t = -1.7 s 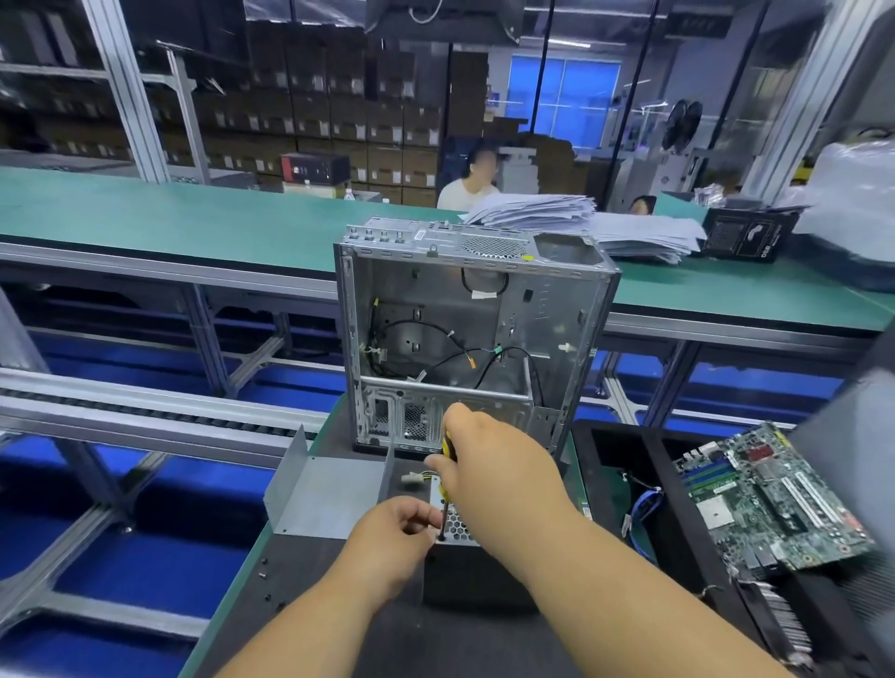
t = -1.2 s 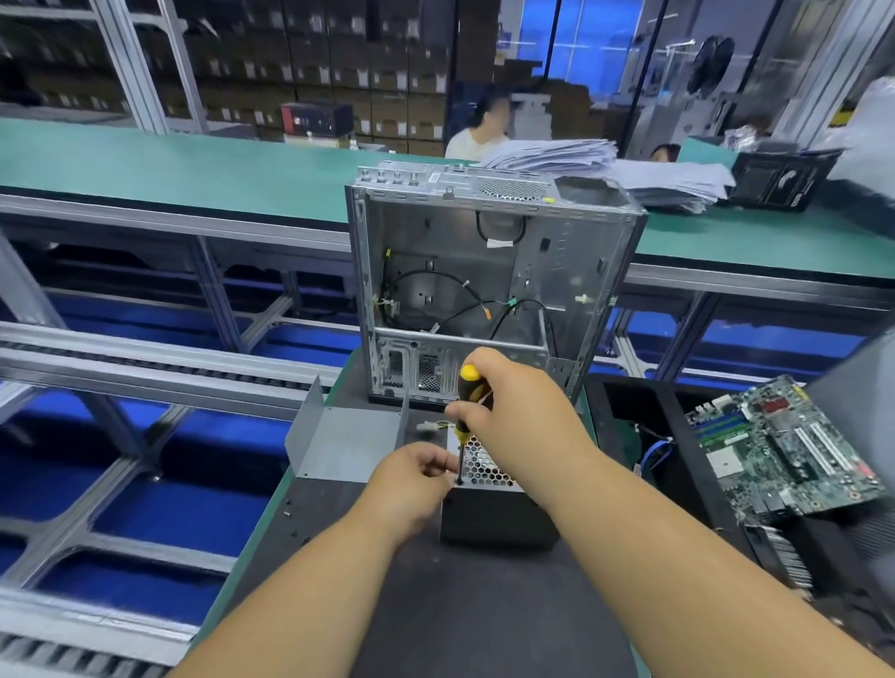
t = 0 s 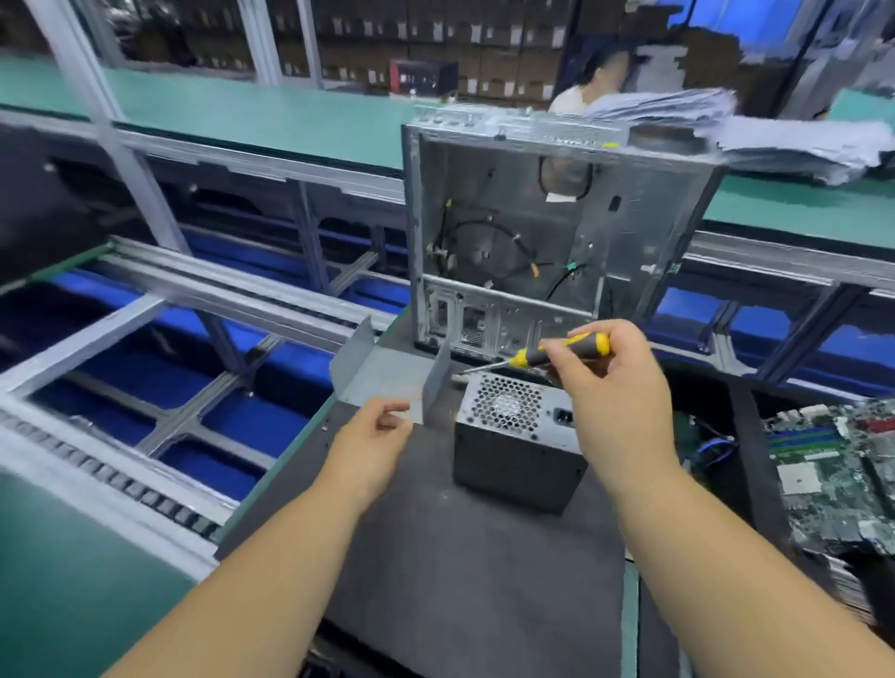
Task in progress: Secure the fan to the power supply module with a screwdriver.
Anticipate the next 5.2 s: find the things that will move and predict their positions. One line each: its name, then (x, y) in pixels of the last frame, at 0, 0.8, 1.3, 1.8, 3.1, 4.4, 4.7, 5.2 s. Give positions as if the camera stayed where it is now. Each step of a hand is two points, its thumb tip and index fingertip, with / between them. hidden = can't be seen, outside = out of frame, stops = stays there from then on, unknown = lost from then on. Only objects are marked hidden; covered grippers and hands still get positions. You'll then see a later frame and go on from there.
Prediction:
yellow and black screwdriver: (543, 355) (429, 308) (442, 283) (462, 284) (533, 299) (502, 317) stops
small black screw: hidden (323, 427) (370, 380) (425, 326) (488, 378) hidden hidden hidden
left hand: (406, 420)/(411, 403) (321, 429)/(329, 421) (380, 349)/(377, 343) (415, 333)/(424, 324) (489, 383)/(497, 362) (494, 388)/(489, 373) stops
right hand: (552, 341)/(568, 344) (438, 298)/(445, 294) (455, 271)/(459, 269) (478, 269)/(482, 268) (530, 287)/(544, 279) (488, 301)/(519, 292) (488, 271)/(524, 286) (490, 264)/(535, 287)

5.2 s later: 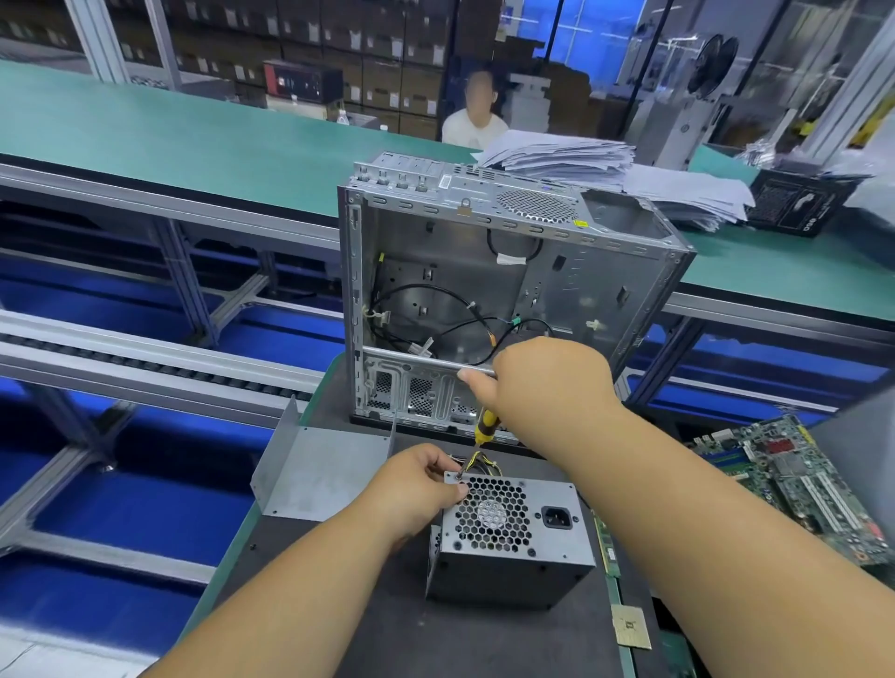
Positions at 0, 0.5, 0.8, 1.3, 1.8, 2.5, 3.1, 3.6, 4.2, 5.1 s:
yellow and black screwdriver: (487, 424) (474, 428) (470, 420) (470, 417) (471, 411) (487, 404) (478, 401) (478, 410) (520, 410) (624, 501)
left hand: (467, 486)/(460, 472) (470, 483)/(461, 469) (468, 482)/(461, 469) (469, 482)/(461, 470) (469, 482)/(461, 469) (468, 481)/(459, 470) (467, 480)/(458, 467) (466, 480)/(458, 469) (466, 484)/(463, 477) (492, 482)/(478, 456)
right hand: (464, 361)/(521, 389) (450, 364)/(498, 392) (465, 378)/(471, 384) (454, 381)/(459, 354) (476, 394)/(449, 363) (472, 399)/(471, 354) (455, 399)/(480, 392) (477, 409)/(450, 362) (508, 387)/(538, 380) (587, 463)/(613, 452)

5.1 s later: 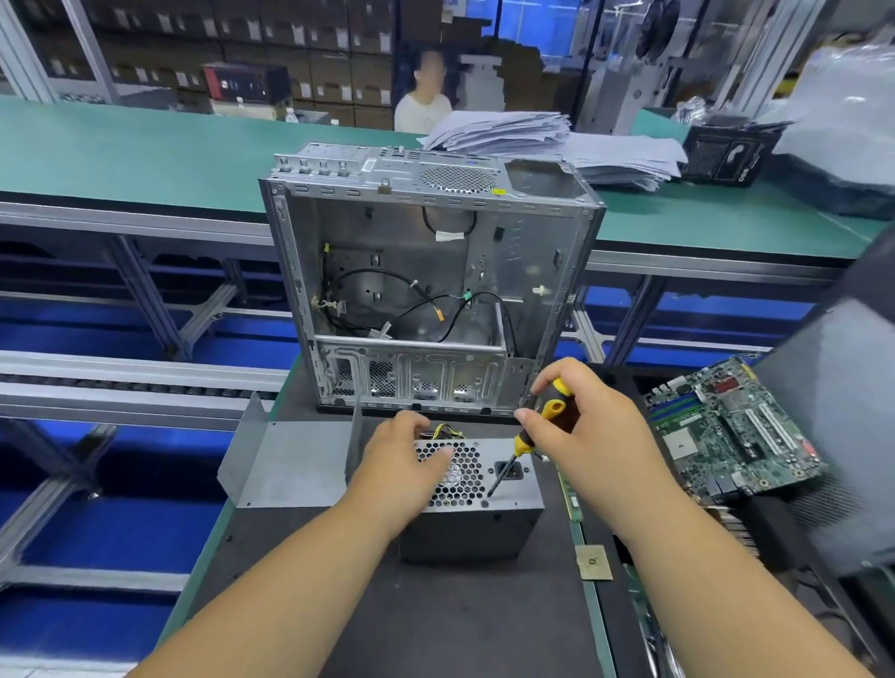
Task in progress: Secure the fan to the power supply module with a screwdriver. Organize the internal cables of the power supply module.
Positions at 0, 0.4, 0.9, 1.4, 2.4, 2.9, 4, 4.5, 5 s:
yellow and black screwdriver: (531, 433) (525, 444) (596, 428) (602, 534) (595, 573) stops
power supply module with cables: (473, 495) (476, 498) (466, 496) (467, 498) (479, 565) (487, 615) (467, 587) (482, 583) (475, 573)
left hand: (446, 446)/(432, 424) (472, 488)/(464, 428) (391, 457)/(392, 442) (414, 463)/(414, 451) (423, 534)/(430, 528) (421, 614)/(421, 569) (441, 618)/(434, 578) (501, 584)/(507, 583) (518, 577)/(512, 577)
right hand: (518, 412)/(538, 398) (510, 423)/(530, 405) (613, 406)/(629, 414) (610, 547)/(626, 554) (536, 511)/(534, 499) (545, 582)/(556, 595) (561, 616)/(548, 603) (545, 611)/(533, 605) (523, 600)/(518, 594)

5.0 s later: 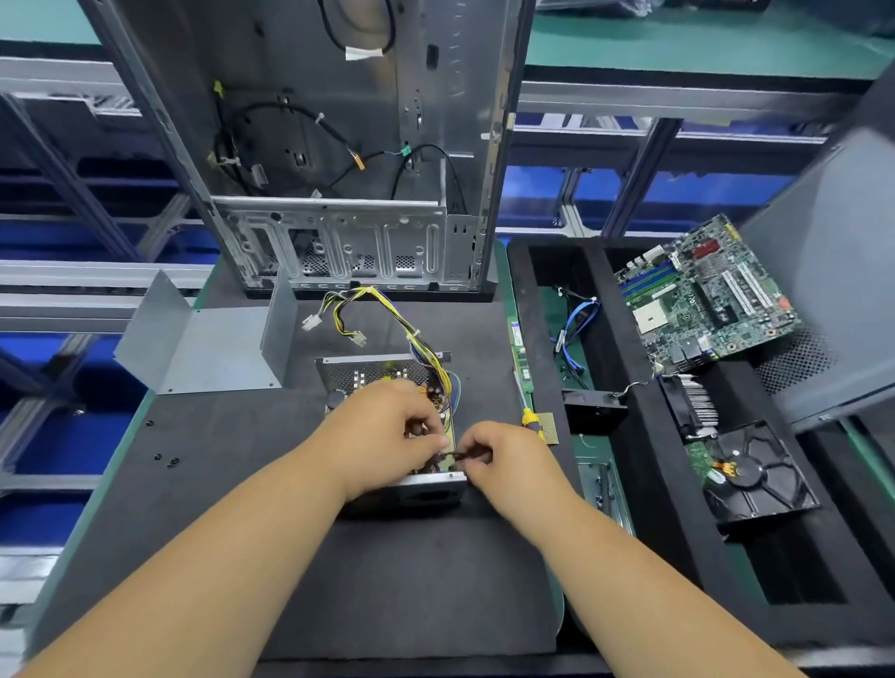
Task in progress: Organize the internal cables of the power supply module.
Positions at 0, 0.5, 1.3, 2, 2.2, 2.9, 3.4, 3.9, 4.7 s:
power supply module with cables: (406, 440) (405, 432) (398, 437) (401, 436) (402, 435) (381, 440) (382, 424) (385, 438) (405, 447)
left hand: (448, 440)/(441, 441) (420, 415)/(429, 422) (419, 413)/(423, 421) (418, 410)/(422, 418) (391, 396)/(404, 400) (306, 386)/(321, 374) (345, 351)/(341, 358) (346, 360)/(332, 368) (353, 383)/(333, 393)
right hand: (461, 466)/(454, 460) (446, 465)/(443, 456) (449, 468)/(440, 463) (459, 465)/(446, 459) (467, 470)/(447, 465) (457, 360)/(452, 351) (412, 355)/(419, 347) (462, 343)/(476, 345) (455, 350)/(453, 350)

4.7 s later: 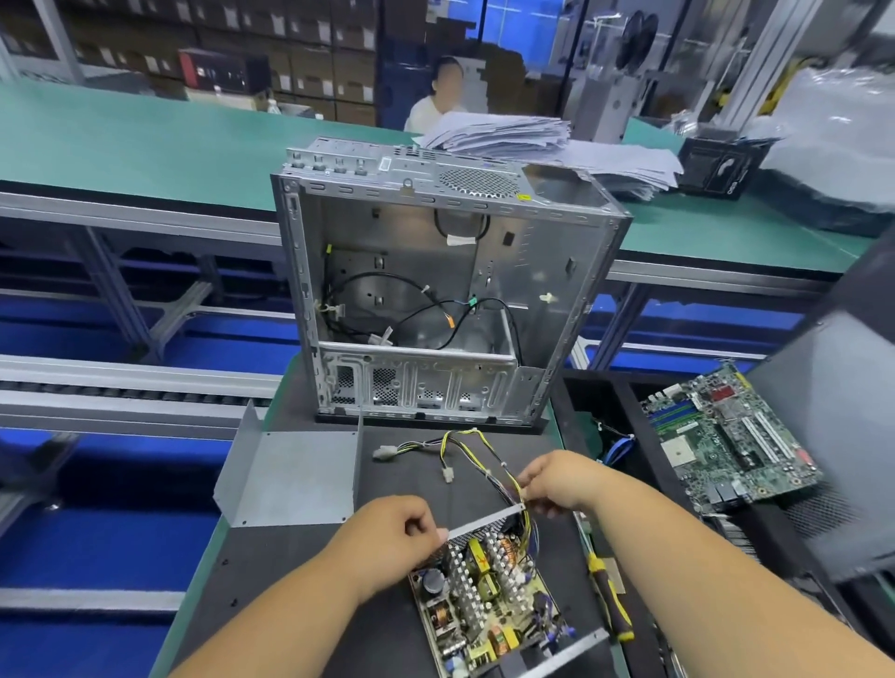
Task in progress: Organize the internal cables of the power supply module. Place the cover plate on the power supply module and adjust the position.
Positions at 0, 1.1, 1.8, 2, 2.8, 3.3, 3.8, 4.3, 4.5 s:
power supply module with cables: (492, 601) (484, 596) (470, 614) (469, 603) (479, 588) (483, 596) (482, 595) (487, 602) (487, 602)
left hand: (447, 532)/(426, 541) (448, 484)/(458, 466) (447, 502)/(440, 478) (440, 515)/(442, 465) (427, 552)/(422, 498) (385, 661)/(394, 555) (358, 624)/(365, 555) (252, 511)/(240, 474) (221, 484)/(203, 446)
right hand: (529, 494)/(522, 492) (474, 514)/(494, 489) (422, 536)/(453, 460) (428, 535)/(441, 450) (562, 537)/(562, 538) (524, 559)/(520, 504) (526, 535)/(518, 498) (481, 502)/(483, 470) (474, 498)/(477, 469)

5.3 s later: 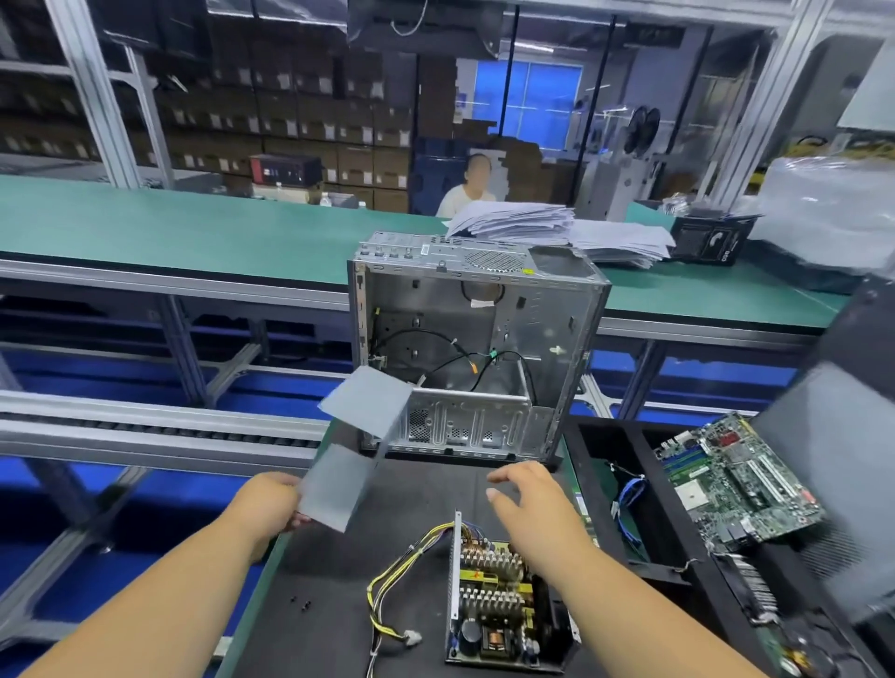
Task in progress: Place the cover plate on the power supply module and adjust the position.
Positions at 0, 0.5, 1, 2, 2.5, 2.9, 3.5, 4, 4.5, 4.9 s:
power supply module with cables: (506, 598) (506, 598) (506, 598) (506, 598) (506, 598) (511, 632) (506, 635) (512, 622) stops
grey metal cover plate: (354, 447) (437, 471) (504, 506) (533, 502) (521, 527) (515, 543) (513, 561) stops
left hand: (295, 499)/(311, 498) (384, 535)/(402, 533) (449, 560)/(462, 562) (505, 592)/(515, 600) (420, 505)/(422, 517) (466, 539)/(450, 514) (458, 547)/(459, 519) (458, 507)/(455, 524) (444, 525)/(455, 528) (440, 529)/(459, 530)
right hand: (489, 484)/(485, 475) (500, 485)/(515, 435) (535, 556)/(554, 414) (606, 617)/(589, 447) (559, 600)/(515, 460) (530, 599)/(485, 471) (528, 618)/(482, 483) (524, 629)/(480, 492) stops

